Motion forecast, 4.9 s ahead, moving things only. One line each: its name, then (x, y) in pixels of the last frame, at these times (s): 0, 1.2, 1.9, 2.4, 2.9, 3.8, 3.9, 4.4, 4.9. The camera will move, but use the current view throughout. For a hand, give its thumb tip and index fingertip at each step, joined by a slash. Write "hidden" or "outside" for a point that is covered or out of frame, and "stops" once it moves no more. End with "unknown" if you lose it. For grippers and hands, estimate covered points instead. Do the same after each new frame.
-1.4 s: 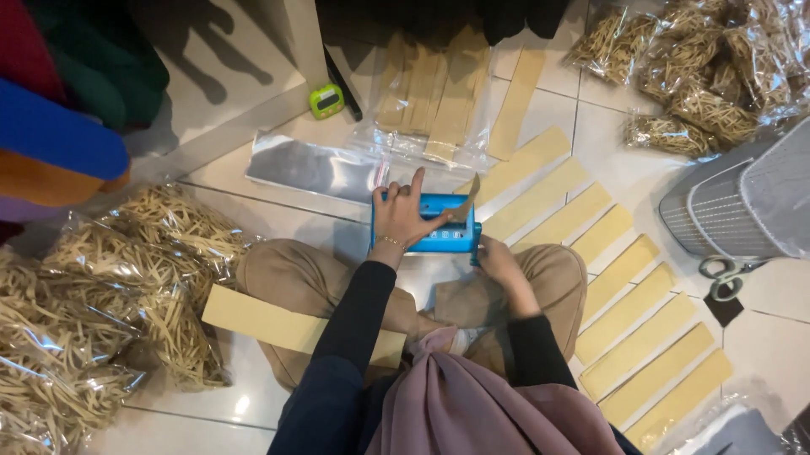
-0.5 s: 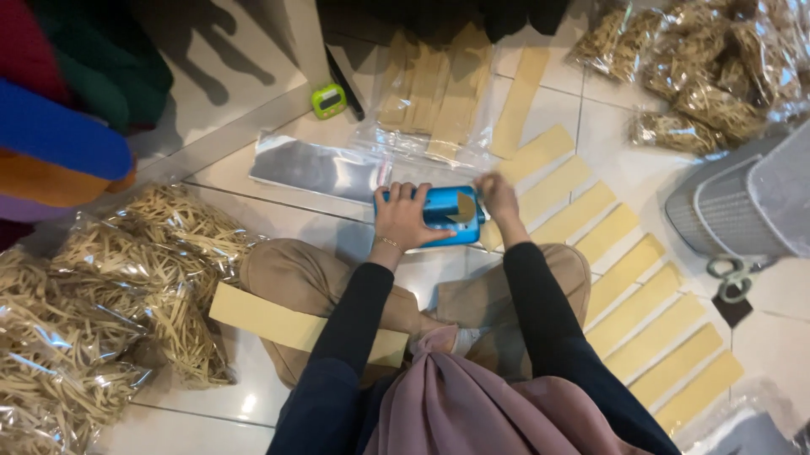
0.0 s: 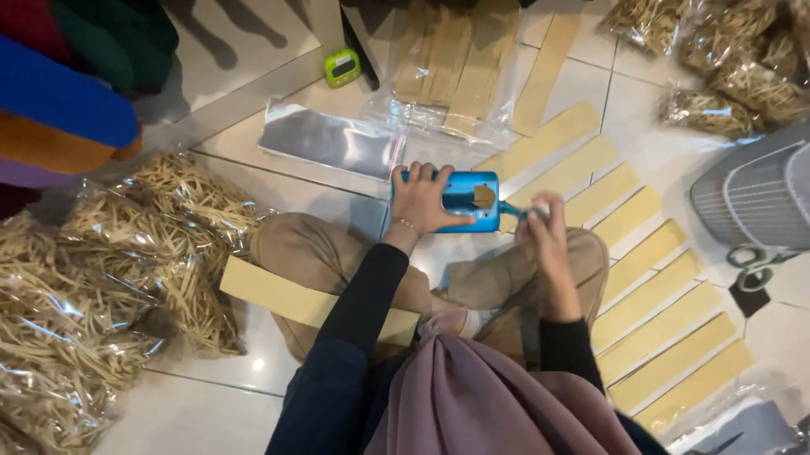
brown paper strip: (316, 307) (316, 307) (316, 307) (314, 308) (480, 141) (447, 130) (451, 139) (453, 140) (461, 148)
left hand: (475, 222)/(449, 174) (473, 222)/(448, 175) (461, 204)/(444, 167) (414, 311)/(411, 293) (444, 204)/(426, 170) (451, 206)/(443, 165) (459, 210)/(444, 165) (468, 239)/(464, 173) (462, 238)/(464, 174)
right hand: (533, 211)/(534, 199) (501, 170)/(500, 171) (405, 298)/(414, 269) (384, 301)/(385, 296) (466, 184)/(467, 188) (516, 173)/(515, 169) (500, 163)/(498, 165) (503, 219)/(499, 206) (528, 195)/(529, 191)

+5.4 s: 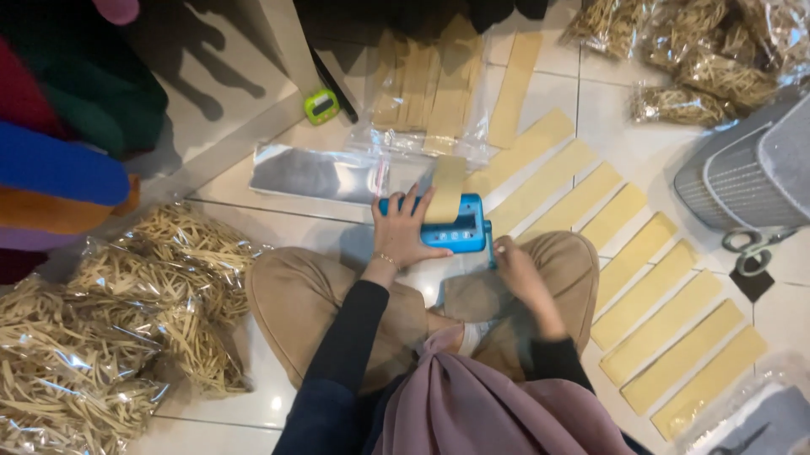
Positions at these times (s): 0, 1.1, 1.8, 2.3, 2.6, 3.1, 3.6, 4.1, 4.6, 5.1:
brown paper strip: (447, 186) (463, 174) (469, 177) (478, 203) (481, 216) (465, 215) (462, 219) (467, 220) hidden hidden
left hand: (449, 255)/(434, 188) (451, 256)/(426, 186) (448, 259)/(432, 186) (453, 252)/(425, 192) (452, 253)/(427, 193) (453, 252)/(427, 194) (451, 251)/(425, 194) (453, 250)/(430, 192) (453, 249)/(429, 192) (359, 216)/(355, 197)
right hand: (498, 251)/(495, 246) (507, 191)/(498, 187) (475, 237)/(516, 204) (503, 276)/(497, 269) (505, 189)/(500, 188) (512, 270)/(500, 250) (487, 242)/(479, 222) (502, 178)/(502, 176) (512, 240)/(503, 236) (481, 217)/(499, 188)

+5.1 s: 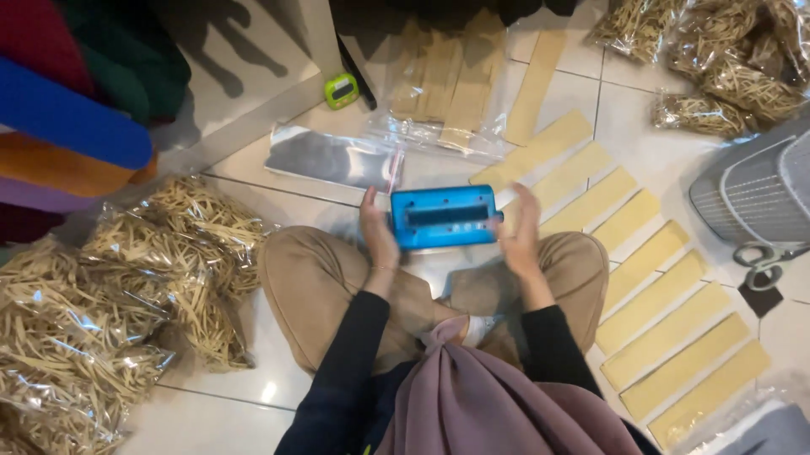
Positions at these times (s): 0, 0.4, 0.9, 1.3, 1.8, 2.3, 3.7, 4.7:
blue hand-crank shredder top: (443, 216) (441, 218) (444, 218) (456, 221) (560, 154) (531, 149) (473, 150) (473, 150)
clear plastic shredder bin: hidden (426, 253) (404, 232) (421, 237) (438, 225) stops
bunch of shredded brown paper: hidden hidden hidden hidden (439, 233) (435, 222) (442, 222) (411, 215)
left hand: (373, 205)/(369, 187) (372, 204)/(382, 186) (466, 252)/(457, 228) (481, 238)/(471, 233) (451, 230)/(445, 224) (463, 230)/(456, 208) (460, 229)/(455, 217) (360, 163)/(361, 158)
right hand: (494, 215)/(515, 187) (454, 252)/(433, 191) (456, 261)/(453, 186) (459, 264)/(459, 188) (580, 158)/(554, 156) (554, 157)/(528, 159) (462, 214)/(456, 211) (474, 192)/(461, 190)

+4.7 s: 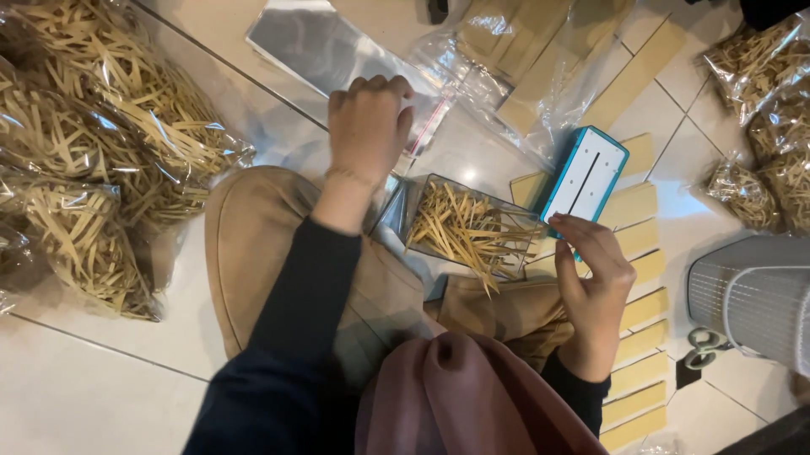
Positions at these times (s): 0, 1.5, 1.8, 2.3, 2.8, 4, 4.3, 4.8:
clear plastic bag: (335, 66) (346, 63) (373, 75) (551, 159) (529, 196) (547, 226) (539, 208) (535, 172)
left hand: (406, 109)/(408, 101) (444, 116)/(444, 112) (475, 80)/(482, 79) (544, 185)/(550, 133) (579, 202)/(603, 142) (533, 235)/(539, 229) (492, 232)/(493, 206) (489, 142)/(489, 117)
right hand: (565, 238)/(548, 228) (544, 243)/(539, 230) (543, 246)/(537, 237) (586, 240)/(594, 228) (561, 205)/(559, 207) (536, 259)/(539, 242) (580, 237)/(579, 234) (604, 216)/(610, 213)

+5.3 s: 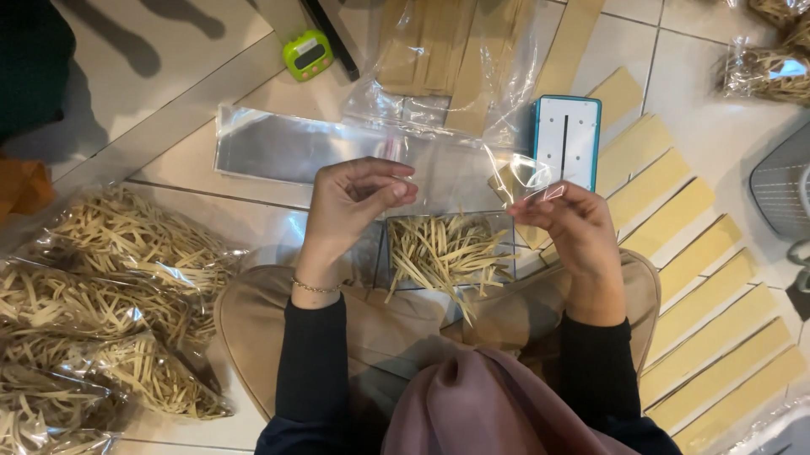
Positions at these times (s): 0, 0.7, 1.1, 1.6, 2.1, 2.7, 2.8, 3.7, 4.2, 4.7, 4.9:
clear plastic bag: (462, 179) (454, 180) (454, 178) (435, 168) (435, 173) (442, 177) (447, 177) (299, 175) (310, 166) (315, 203) (316, 215)
left hand: (410, 189)/(412, 170) (402, 177)/(393, 169) (370, 161)/(374, 151) (445, 190)/(434, 129) (379, 161)/(349, 138) (292, 168)/(305, 148) (299, 175)/(318, 130) (349, 232)/(322, 147) (320, 208)/(302, 139) (318, 207)/(326, 170) (281, 223)/(323, 188)
right hand: (541, 202)/(534, 201) (533, 213)/(529, 208) (540, 207)/(530, 180) (521, 235)/(509, 172) (541, 242)/(518, 177) (556, 249)/(521, 179) (562, 249)/(528, 174) (433, 251)/(393, 209) (511, 254)/(470, 228) (436, 305)/(421, 276) (407, 297)/(397, 256)

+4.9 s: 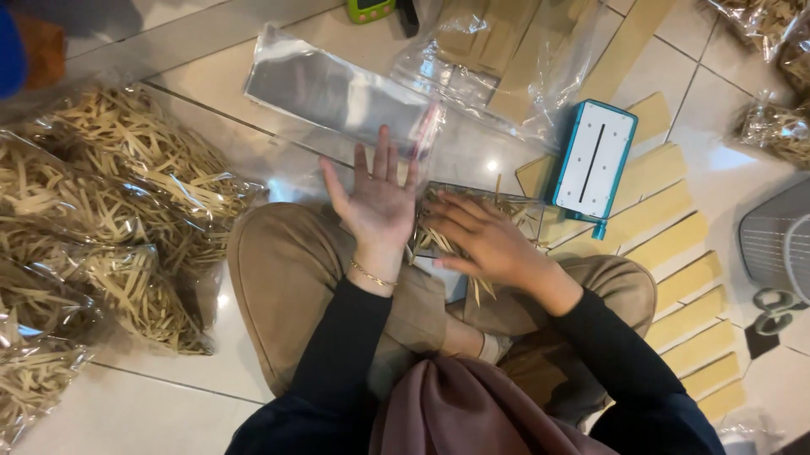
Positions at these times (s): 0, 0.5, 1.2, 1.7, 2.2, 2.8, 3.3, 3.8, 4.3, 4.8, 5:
bunch of shredded brown paper: (463, 225) (472, 221) (472, 219) (471, 222) (470, 225) (475, 240) stops
clear plastic bag: (323, 177) (323, 177) (323, 177) (323, 177) (323, 177) (323, 177) (318, 168) (329, 153) (340, 155) (341, 167) (344, 166)
left hand: (319, 162)/(358, 140) (412, 192)/(434, 160) (502, 221)/(469, 164) (471, 194)/(467, 187) (454, 199)/(481, 163) (464, 199)/(497, 169) (392, 161)/(384, 129) (405, 151)/(416, 139) (435, 186)/(452, 161) (451, 195)/(461, 172) (458, 198)/(465, 173)
right hand: (429, 264)/(425, 223) (454, 246)/(449, 223) (476, 222)/(497, 198) (457, 263)/(480, 182) (444, 258)/(481, 183) (465, 236)/(478, 209) (476, 225)/(488, 207) (473, 226)/(485, 209) (469, 231)/(480, 209) (461, 227)/(464, 199) (461, 229)/(470, 199)

